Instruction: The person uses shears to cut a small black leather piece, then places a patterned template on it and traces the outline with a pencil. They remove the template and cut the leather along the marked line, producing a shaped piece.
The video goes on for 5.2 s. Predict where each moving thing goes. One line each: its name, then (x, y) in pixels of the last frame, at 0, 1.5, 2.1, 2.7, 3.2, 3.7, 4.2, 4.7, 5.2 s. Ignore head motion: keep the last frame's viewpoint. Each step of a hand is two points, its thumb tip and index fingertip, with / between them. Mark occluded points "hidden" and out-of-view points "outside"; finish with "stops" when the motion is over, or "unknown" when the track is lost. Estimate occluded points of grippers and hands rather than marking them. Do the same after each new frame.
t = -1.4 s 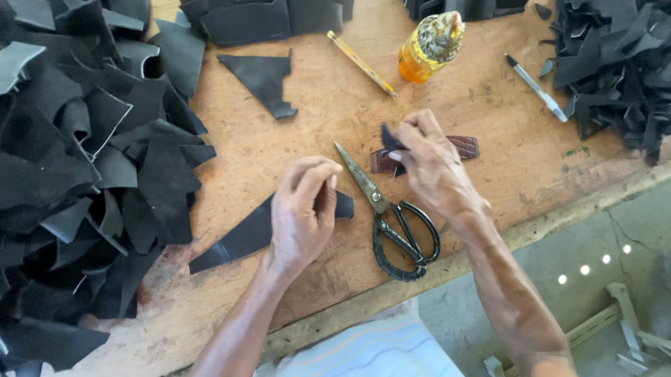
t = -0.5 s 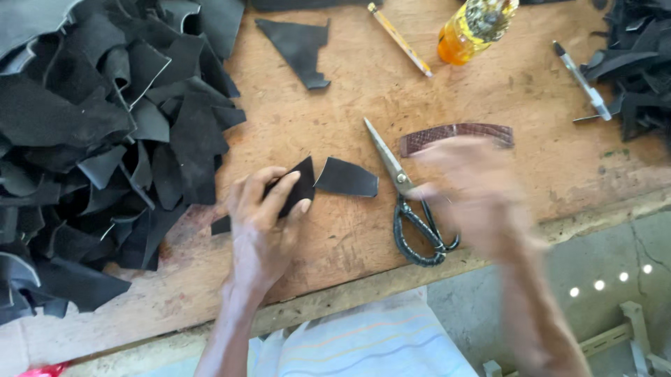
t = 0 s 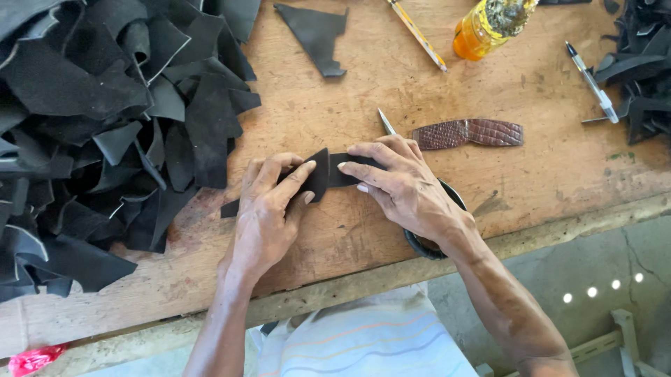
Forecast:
black-handled metal shears: (419, 183) (436, 195) (475, 194) (442, 186) (418, 165) (452, 159) (419, 236) (428, 226) (428, 226)
long tapered black leather piece: (299, 180) (291, 182) (291, 182) (302, 179) (323, 212) (328, 169) (337, 112) (365, 114) (372, 125)
left hand: (309, 199)/(313, 164) (236, 184)/(236, 165) (304, 185)/(280, 157) (310, 210)/(293, 169) (323, 234)/(329, 219) (355, 193)/(358, 185) (370, 141)/(359, 117) (396, 150)/(385, 122) (395, 153)/(387, 126)
right hand: (361, 191)/(344, 169) (446, 235)/(448, 212) (454, 245)/(449, 229) (414, 232)/(419, 214) (389, 217)/(395, 193) (398, 209)/(415, 190) (400, 278)/(411, 264) (409, 256)/(422, 259) (406, 257)/(421, 267)

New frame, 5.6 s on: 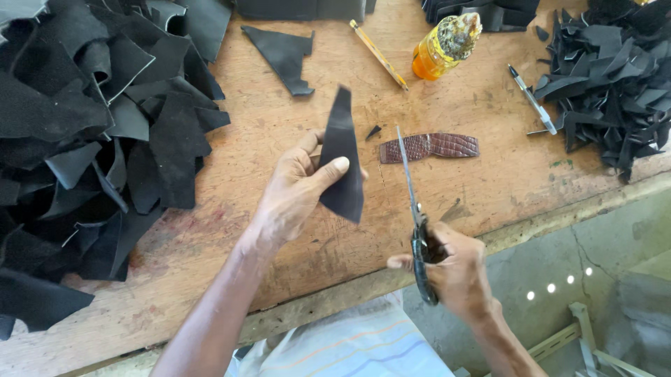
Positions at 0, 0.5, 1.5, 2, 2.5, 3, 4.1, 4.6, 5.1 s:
black-handled metal shears: (418, 222) (408, 240) (438, 222) (410, 236) (382, 235) (371, 234) stops
long tapered black leather piece: (342, 157) (344, 189) (355, 177) (336, 136) (329, 142) (325, 139) (316, 132) stops
left hand: (343, 161)/(349, 145) (353, 177)/(365, 174) (341, 171)/(330, 146) (334, 162)/(323, 143) (342, 165)/(332, 132) (338, 163)/(325, 127) (333, 157)/(316, 123) stops
right hand: (395, 260)/(421, 254) (397, 279)/(402, 269) (410, 254)/(416, 253) (392, 269)/(397, 264) (365, 267)/(376, 271) (353, 268)/(366, 272) (350, 259)/(368, 271) stops

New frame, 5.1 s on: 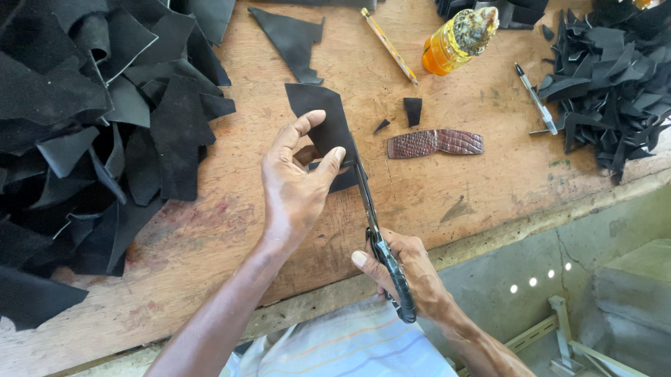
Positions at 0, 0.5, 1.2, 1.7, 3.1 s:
long tapered black leather piece: (325, 123) (325, 122) (332, 123) (333, 124) (350, 151)
left hand: (343, 151)/(325, 114) (341, 153)/(323, 114) (350, 161)/(335, 117) (350, 160)/(334, 117) (358, 176)/(346, 133)
right hand: (356, 254)/(374, 265) (356, 256)/(377, 269) (359, 245)/(375, 251) stops

